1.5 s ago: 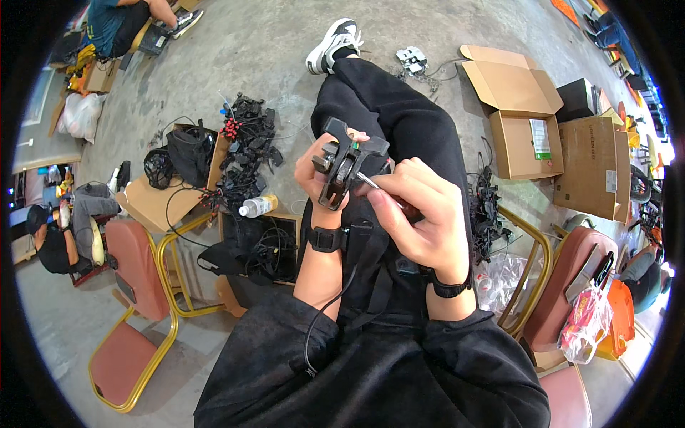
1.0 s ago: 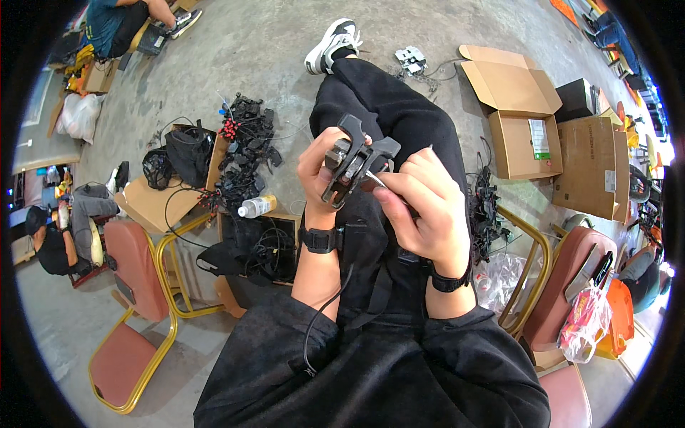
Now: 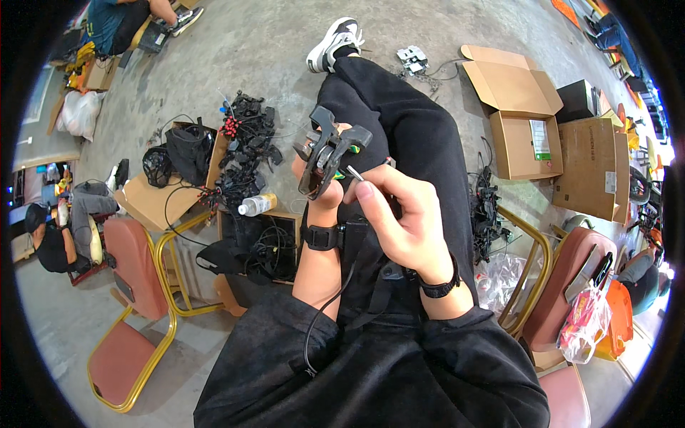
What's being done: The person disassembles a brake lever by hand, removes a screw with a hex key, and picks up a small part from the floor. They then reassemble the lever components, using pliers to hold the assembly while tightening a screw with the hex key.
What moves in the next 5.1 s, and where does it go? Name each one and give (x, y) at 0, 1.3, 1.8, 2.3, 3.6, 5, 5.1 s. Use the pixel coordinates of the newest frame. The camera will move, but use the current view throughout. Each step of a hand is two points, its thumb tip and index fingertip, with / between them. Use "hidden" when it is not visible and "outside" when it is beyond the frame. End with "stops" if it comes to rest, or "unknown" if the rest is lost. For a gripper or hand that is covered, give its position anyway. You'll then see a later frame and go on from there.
black brake lever assembly: (327, 151) (362, 166) (366, 158) (347, 153) (346, 156) (358, 167) (362, 171)
silver hex key: (358, 177) (382, 190) (387, 174) (377, 178) (367, 177) (378, 192) (382, 194)
left hand: (337, 169)/(338, 134) (331, 135)/(357, 144) (329, 136)/(356, 139) (313, 139)/(355, 137) (319, 135)/(358, 141) (323, 141)/(357, 143) (323, 140)/(358, 144)
right hand: (357, 191)/(355, 197) (378, 202)/(381, 190) (396, 163)/(409, 197) (371, 196)/(366, 183) (382, 168)/(395, 205) (375, 204)/(384, 198) (382, 207)/(390, 197)

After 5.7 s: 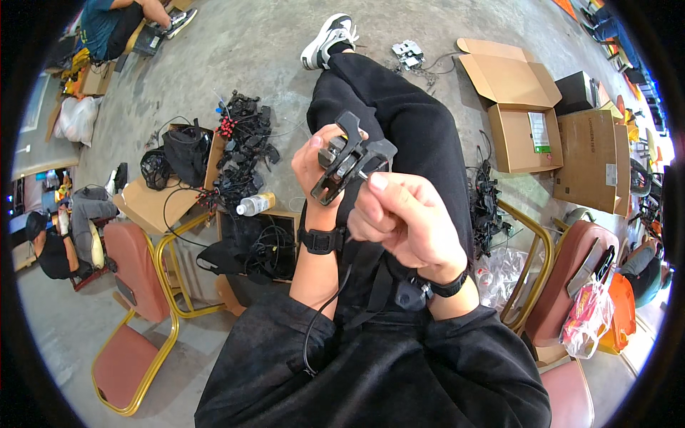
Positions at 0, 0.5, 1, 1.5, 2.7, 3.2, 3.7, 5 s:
black brake lever assembly: (348, 158) (338, 163) (329, 160) (330, 158) (382, 169) (344, 150) (358, 150) (323, 151)
silver hex key: (365, 178) (355, 185) (358, 192) (357, 182) (406, 188) (367, 175) (379, 175) (359, 182)
left hand: (313, 136)/(352, 137) (305, 139)/(349, 139) (307, 144)/(346, 134) (308, 143)/(347, 137) (330, 140)/(365, 139) (317, 139)/(349, 133) (316, 140)/(348, 138) (313, 141)/(328, 136)
right hand: (369, 178)/(368, 223) (374, 179)/(368, 223) (361, 195)/(357, 228) (359, 194)/(359, 180) (387, 193)/(410, 189) (371, 193)/(370, 175) (387, 197)/(385, 175) (373, 183)/(351, 223)

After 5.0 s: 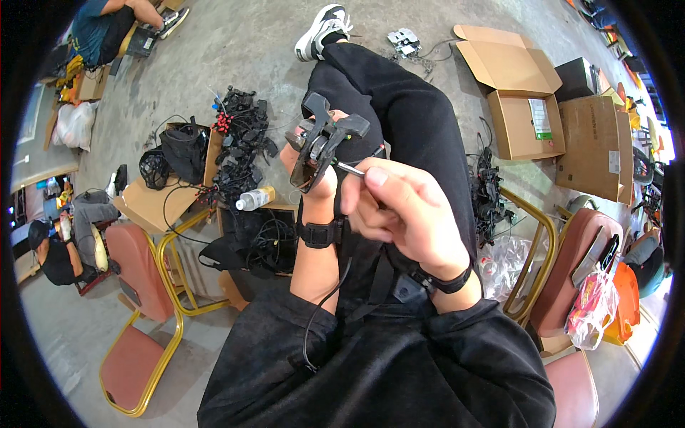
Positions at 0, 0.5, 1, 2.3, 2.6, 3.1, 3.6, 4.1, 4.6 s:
black brake lever assembly: (320, 141) (333, 144) (353, 147) (308, 136) (321, 140) (350, 142) (371, 145) (346, 137) (332, 144)
silver hex key: (354, 171) (357, 168) (374, 171) (352, 165) (353, 167) (370, 166) (393, 169) (366, 156) (346, 172)
left hand: (310, 132)/(325, 127) (309, 129)/(343, 123) (310, 128)/(347, 127) (329, 139)/(336, 115) (325, 145)/(325, 122) (312, 126)/(346, 122) (321, 124)/(358, 123) (316, 129)/(348, 129) (345, 148)/(349, 130)
right hand: (368, 171)/(347, 214) (369, 186)/(363, 170) (387, 192)/(382, 171) (358, 180)/(347, 169) (355, 188)/(349, 171) (383, 186)/(378, 164) (404, 187)/(402, 169) (384, 152)/(366, 193) (350, 190)/(333, 201)

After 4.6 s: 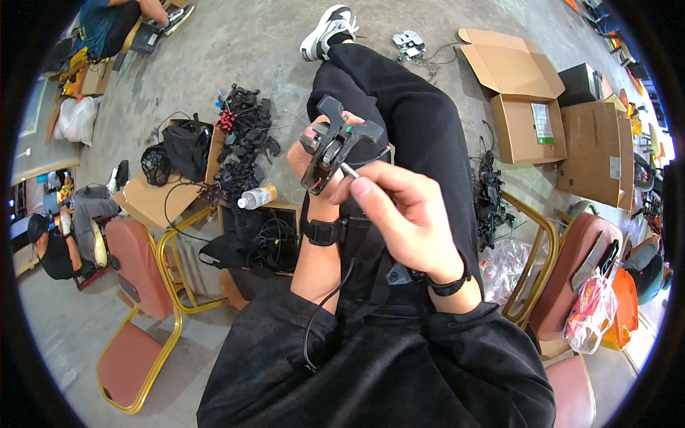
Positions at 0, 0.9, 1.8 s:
black brake lever assembly: (336, 144) (348, 157) (307, 155)
silver hex key: (351, 172) (366, 179) (352, 183)
left hand: (349, 149)/(353, 131) (310, 135)/(351, 128) (274, 149)/(335, 129)
right hand: (355, 191)/(338, 202) (368, 193)/(365, 192) (352, 202)/(354, 191)

